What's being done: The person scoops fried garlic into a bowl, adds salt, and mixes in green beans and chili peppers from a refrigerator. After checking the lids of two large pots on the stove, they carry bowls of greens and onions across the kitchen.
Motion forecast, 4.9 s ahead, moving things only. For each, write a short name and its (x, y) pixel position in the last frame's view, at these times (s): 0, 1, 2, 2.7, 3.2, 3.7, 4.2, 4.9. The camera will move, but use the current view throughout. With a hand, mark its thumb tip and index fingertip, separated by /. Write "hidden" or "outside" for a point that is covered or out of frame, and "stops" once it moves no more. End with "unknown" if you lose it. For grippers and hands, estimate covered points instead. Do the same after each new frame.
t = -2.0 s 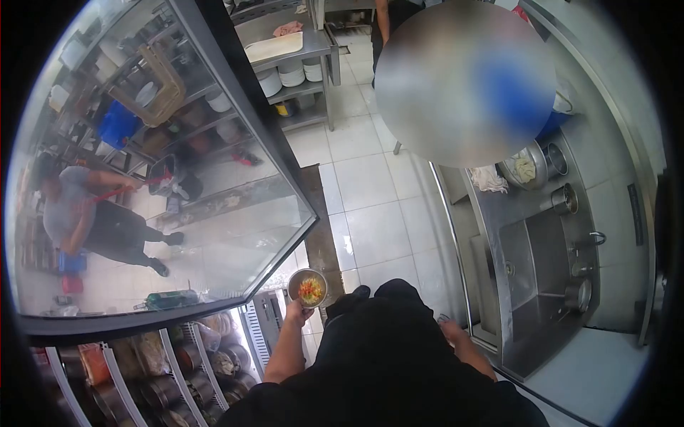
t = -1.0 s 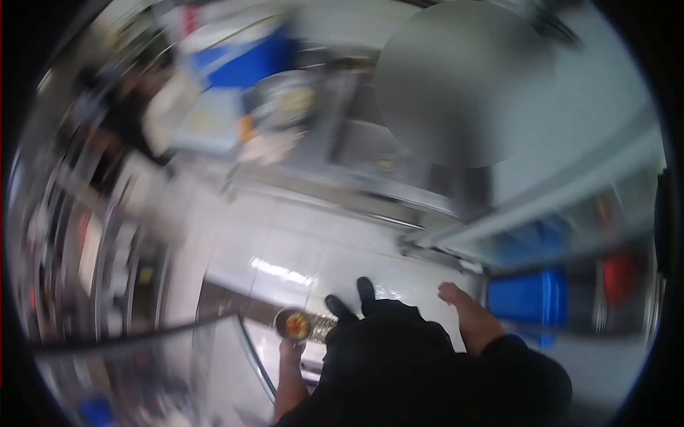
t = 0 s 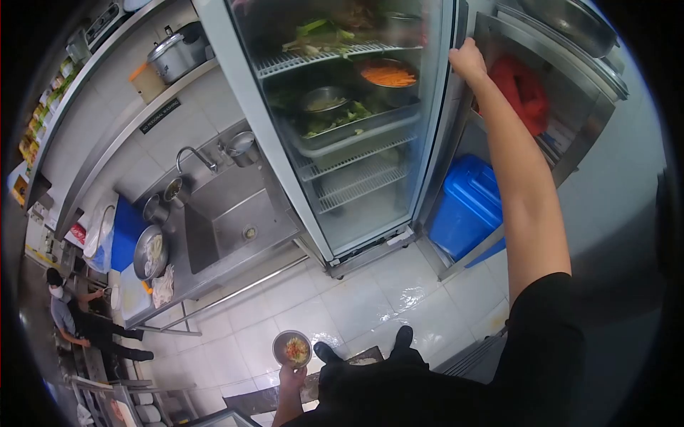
small steel bowl of chopped ingredients: (292, 349) (309, 325) hidden (348, 341) (359, 226) (354, 212) stops
gray-framed glass refrigerator door: (347, 117) (436, 109) (223, 247) (151, 239) stops
steel container of chopped greens: hidden hidden (378, 152) hidden hidden (348, 172) stops
left hand: (294, 362)/(293, 357) (315, 340)/(313, 337) (328, 395)/(320, 396) (342, 351)/(345, 350) (351, 232)/(344, 234) (343, 216)/(337, 221) (345, 208)/(343, 211) (347, 215)/(342, 213)
right hand: (453, 49)/(464, 42) (559, 170)/(545, 153) (408, 397)/(367, 389) (352, 176)/(352, 172) (345, 194)/(337, 176) (340, 191)/(336, 184) (333, 174)/(335, 176) (334, 186)/(336, 185)

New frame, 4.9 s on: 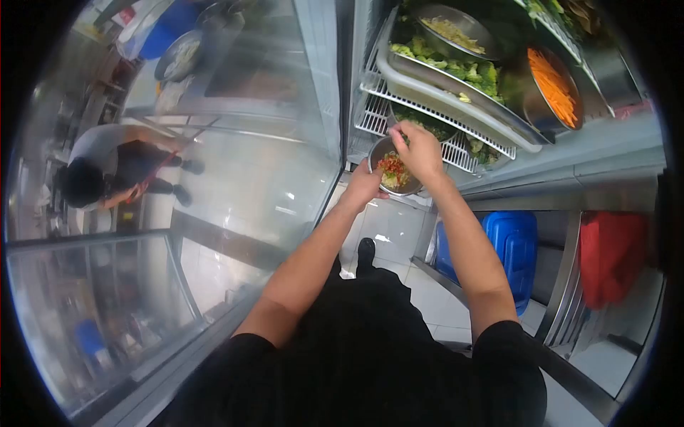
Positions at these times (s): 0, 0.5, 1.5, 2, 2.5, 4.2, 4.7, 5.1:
small steel bowl of chopped ingredients: (397, 168) (392, 200) (416, 302) (426, 295) hidden hidden hidden hidden
steel container of chopped greens: (422, 124) (422, 124) (432, 154) (402, 118) (406, 111) hidden hidden hidden
handful of chopped green vegetables: (406, 139) (389, 200) (414, 306) (423, 300) hidden hidden hidden hidden
left hand: (382, 169)/(381, 161) (376, 212)/(372, 192) (395, 314)/(394, 290) (408, 307)/(403, 284) unknown
right hand: (393, 133)/(396, 132) (404, 186)/(398, 177) (454, 217)/(454, 210) (411, 109)/(414, 98) (414, 114)/(413, 106) unknown

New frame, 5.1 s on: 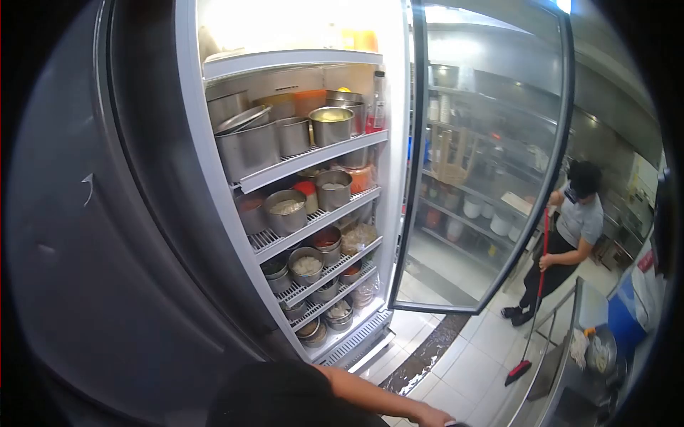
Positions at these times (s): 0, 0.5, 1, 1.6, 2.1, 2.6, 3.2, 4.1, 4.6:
small steel bowl of chopped ingredients: hidden (399, 343) (400, 329) (406, 330) (389, 344) (377, 368) (384, 382) (382, 367) (384, 372)
handful of chopped green vegetables: hidden (396, 346) (398, 330) (406, 330) (389, 344) (376, 368) (386, 381) (383, 365) (385, 370)

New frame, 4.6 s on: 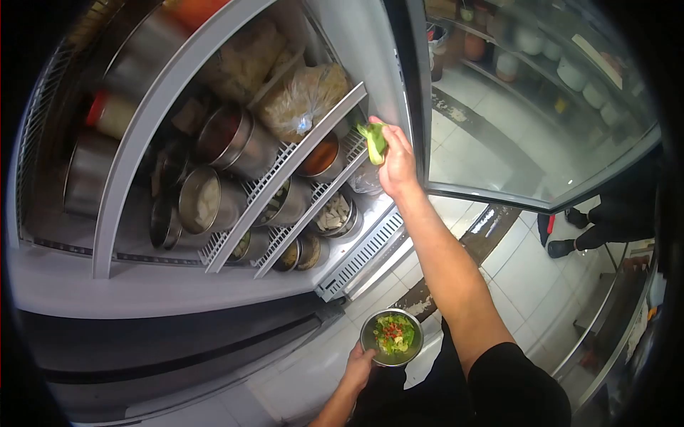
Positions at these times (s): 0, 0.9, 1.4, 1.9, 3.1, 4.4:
small steel bowl of chopped ingredients: (392, 337) (494, 342) (576, 301) (621, 235) (626, 165) (509, 29)
black-framed glass refrigerator door: (518, 107) (518, 107) outside outside hidden hidden
handful of chopped green vegetables: (394, 334) (493, 344) (576, 301) (621, 236) (627, 165) (510, 30)
small bok choy: (373, 141) (641, 280) hidden hidden hidden (576, 36)
left hand: (376, 351)/(375, 336) (473, 353)/(480, 332) (565, 306)/(566, 288) (614, 230)/(610, 221) (630, 177)/(618, 165) (507, 27)/(501, 29)
right hand: (386, 128)/(377, 126) (642, 292)/(643, 278) unknown

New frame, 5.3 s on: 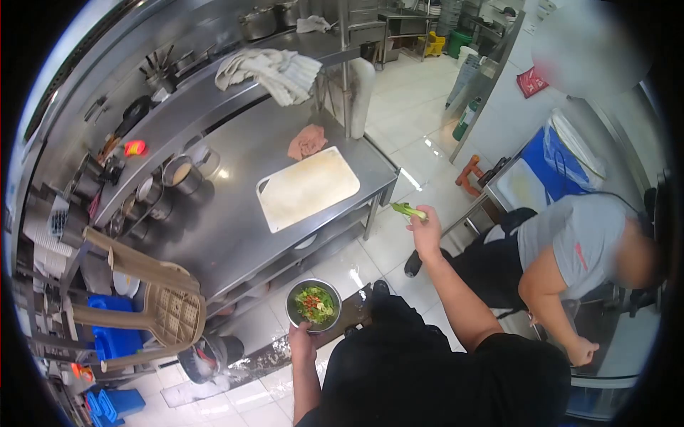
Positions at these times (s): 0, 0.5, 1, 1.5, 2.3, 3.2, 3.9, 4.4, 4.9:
small steel bowl of chopped ingredients: (313, 305) (383, 209) (426, 143) (412, 92) (408, 67) (327, 54) (286, 55) (282, 47) (284, 46)
handful of chopped green vegetables: (314, 305) (383, 209) (427, 143) (412, 92) (408, 67) (327, 54) (286, 55) (283, 47) (285, 46)
small bok choy: (408, 211) (446, 166) (468, 133) hidden hidden (405, 67) (300, 22) (257, 4) (259, 8)
large steel stockpot lid: hidden outside outside outside outside outside outside outside (259, 1)
left hand: (308, 323)/(304, 310) (372, 217)/(369, 210) (416, 143)/(415, 144) (407, 94)/(406, 95) (401, 65)/(400, 68) (326, 56)/(323, 59) (290, 54)/(287, 57) (291, 44)/(287, 46) (290, 42)/(286, 47)
right hand: (414, 216)/(417, 208) (455, 163)/(455, 163) (471, 120)/(473, 124) (489, 142)/(494, 146) (465, 140)/(467, 144) (395, 68)/(396, 68) (300, 22)/(300, 21) (257, 5)/(258, 5) (249, 8)/(251, 8)

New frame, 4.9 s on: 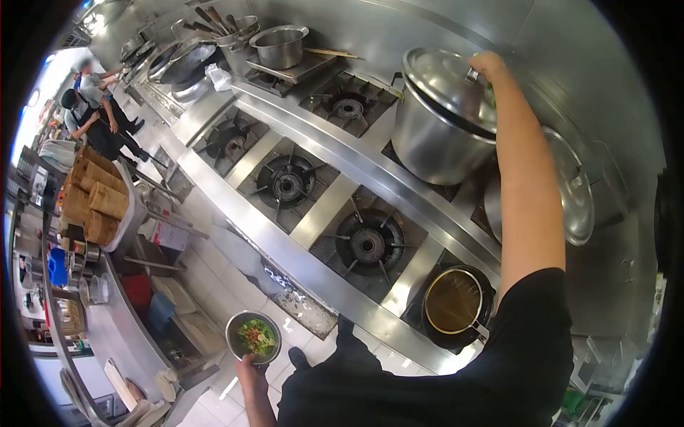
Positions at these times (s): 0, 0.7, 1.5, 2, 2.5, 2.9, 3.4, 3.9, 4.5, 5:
small steel bowl of chopped ingredients: (253, 337) (258, 336) (267, 318) (281, 319) (275, 319) (271, 320) (267, 324) (269, 326) (276, 324) (286, 323)
handful of chopped green vegetables: (256, 337) (260, 336) (270, 319) (284, 320) (279, 319) (272, 320) (270, 325) (272, 326) (279, 324) (290, 323)
small bok choy: (491, 91) (495, 99) (584, 172) (596, 201) (588, 204) (577, 192) (552, 160) (583, 179) hidden hidden
large steel stockpot lid: (572, 187) (572, 187) (559, 179) (572, 179) (563, 182) (554, 168) (524, 136) (527, 135) (532, 142) (560, 175)
left hand: (251, 356)/(248, 345) (254, 355)/(251, 346) (261, 338)/(260, 326) (273, 338)/(273, 325) (268, 337)/(266, 324) (263, 338)/(262, 328) (261, 342)/(259, 330) (275, 358)/(266, 345) (281, 353)/(271, 342) (290, 354)/(278, 342)
right hand: (465, 63)/(475, 66) (464, 64)/(475, 73) (579, 174)/(585, 179) (587, 164)/(593, 175) (579, 169)/(585, 178) (571, 156)/(579, 164) (543, 124)/(553, 129) (581, 139)/(588, 150) (553, 129)/(553, 129) (581, 168)/(584, 170)

